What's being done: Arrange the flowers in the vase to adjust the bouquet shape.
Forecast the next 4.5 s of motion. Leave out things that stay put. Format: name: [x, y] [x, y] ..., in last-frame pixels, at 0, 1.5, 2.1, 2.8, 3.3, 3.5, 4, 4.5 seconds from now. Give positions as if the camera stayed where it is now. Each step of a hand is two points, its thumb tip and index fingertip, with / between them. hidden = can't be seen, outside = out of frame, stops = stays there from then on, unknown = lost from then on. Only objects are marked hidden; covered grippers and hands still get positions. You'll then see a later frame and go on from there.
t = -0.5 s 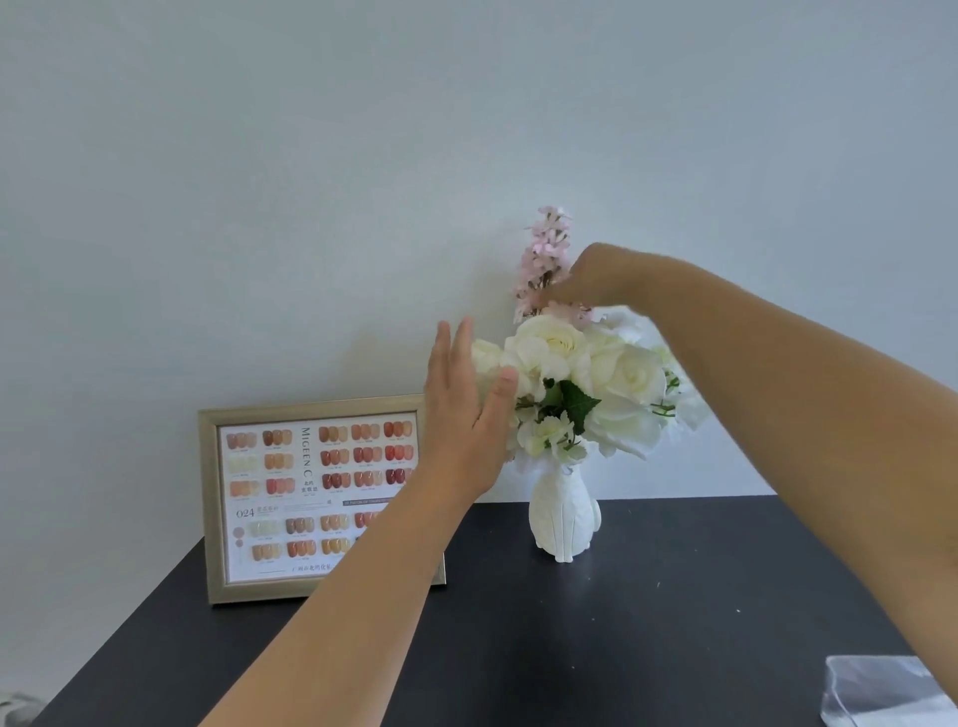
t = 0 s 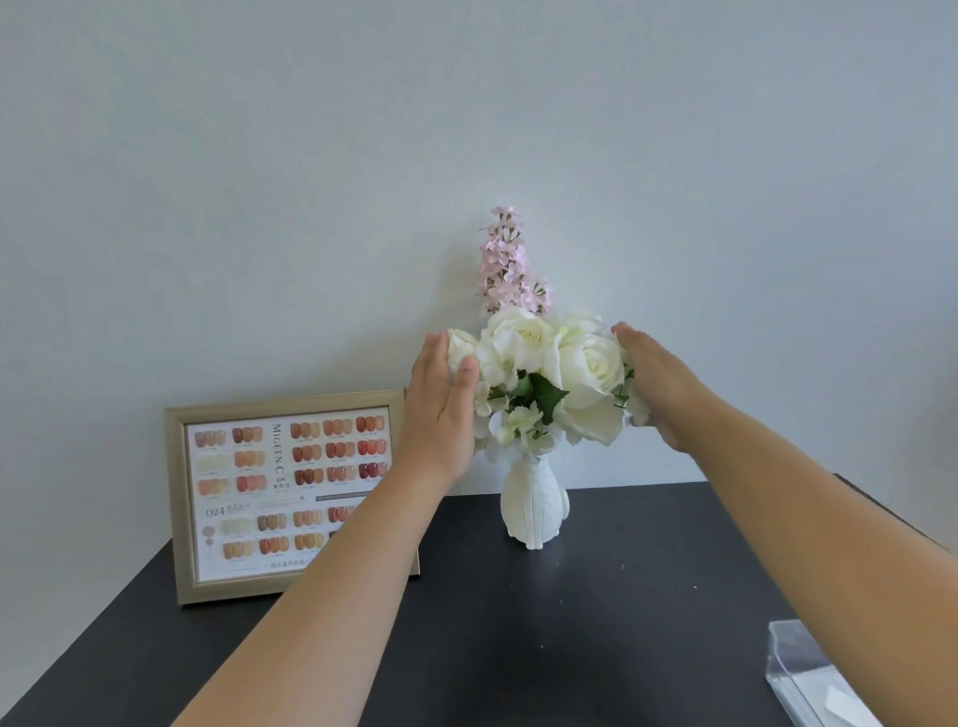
left hand: [468, 352]/[443, 328] [514, 453]/[484, 377] [500, 438]/[488, 400] [518, 461]/[487, 383] [454, 404]/[422, 371] [478, 400]/[456, 357] [439, 383]/[435, 351] [448, 393]/[443, 358]
right hand: [620, 323]/[595, 346] [549, 433]/[570, 370] [571, 389]/[583, 397] [562, 428]/[573, 355] [645, 385]/[634, 370] [634, 385]/[618, 369] [614, 389]/[610, 387] [603, 385]/[604, 395]

